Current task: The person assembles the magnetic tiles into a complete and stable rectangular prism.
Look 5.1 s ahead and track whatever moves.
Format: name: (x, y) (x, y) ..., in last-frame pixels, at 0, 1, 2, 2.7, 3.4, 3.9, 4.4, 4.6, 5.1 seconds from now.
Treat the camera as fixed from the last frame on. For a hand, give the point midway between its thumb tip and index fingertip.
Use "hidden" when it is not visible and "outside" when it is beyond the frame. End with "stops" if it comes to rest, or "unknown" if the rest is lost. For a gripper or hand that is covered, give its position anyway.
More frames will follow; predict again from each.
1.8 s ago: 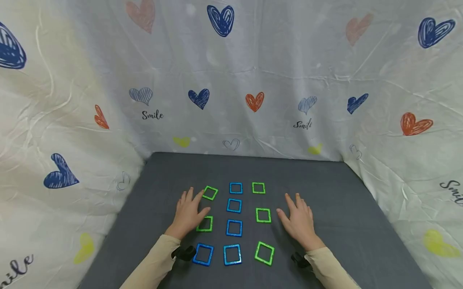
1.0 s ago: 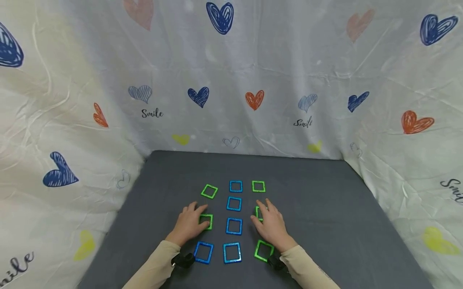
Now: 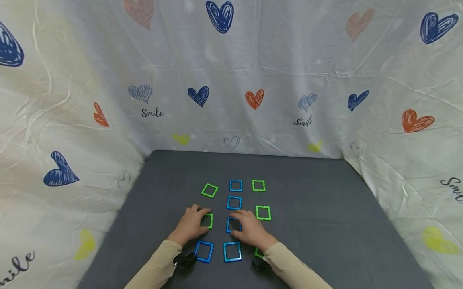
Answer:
green square magnetic tile: (205, 221) (213, 220) (218, 221) stops
left hand: (208, 220) (217, 220) (223, 220) stops

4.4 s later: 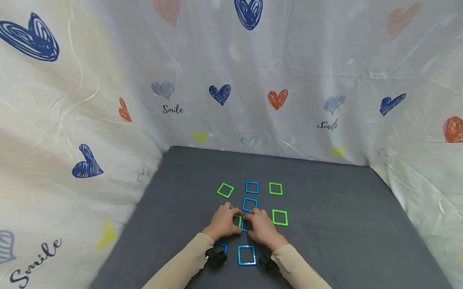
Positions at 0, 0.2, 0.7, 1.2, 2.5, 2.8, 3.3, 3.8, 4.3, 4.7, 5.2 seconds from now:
left hand: (241, 224) (240, 224) (241, 223) (241, 223) (240, 223) (240, 223) (240, 223) (239, 223) (238, 218) (229, 198) (227, 187)

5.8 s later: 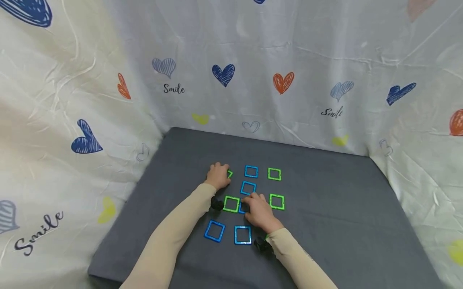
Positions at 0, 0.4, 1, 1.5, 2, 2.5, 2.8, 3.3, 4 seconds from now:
green square magnetic tile: (225, 174) (224, 176) (222, 182) (220, 188) (220, 192) (222, 196) (222, 199) stops
left hand: (228, 173) (226, 179) (226, 185) (225, 184) (225, 186) (226, 189) (226, 193) stops

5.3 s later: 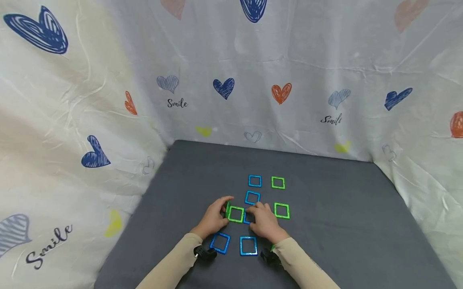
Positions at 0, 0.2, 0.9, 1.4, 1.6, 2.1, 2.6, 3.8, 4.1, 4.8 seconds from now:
left hand: (228, 209) (228, 208) (228, 208) (228, 209) (229, 207) (229, 204) (229, 200) stops
right hand: (247, 218) (247, 218) (248, 216) (247, 216) (248, 215) (247, 213) (248, 213) (247, 208) (251, 195) (250, 195)

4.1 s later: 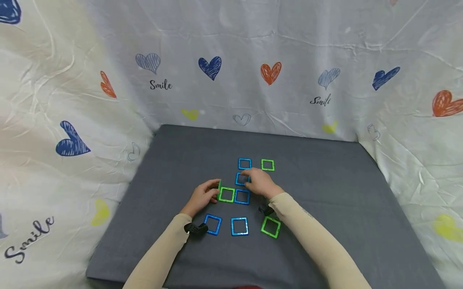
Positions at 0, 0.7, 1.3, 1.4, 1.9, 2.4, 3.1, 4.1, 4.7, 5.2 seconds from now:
blue square magnetic tile: (242, 179) (243, 179) (242, 179) (243, 179) (244, 175) (244, 172) (238, 174) (228, 182) stops
right hand: (241, 180) (240, 180) (239, 181) (239, 181) (239, 175) (243, 171) (238, 171) (228, 178) stops

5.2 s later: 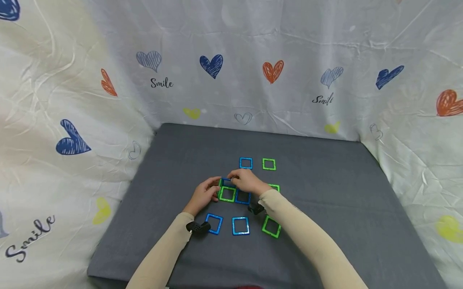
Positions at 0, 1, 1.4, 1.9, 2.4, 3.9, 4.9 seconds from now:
right hand: (227, 179) (227, 180) (227, 180) (227, 180) (227, 180) (266, 165) (264, 168)

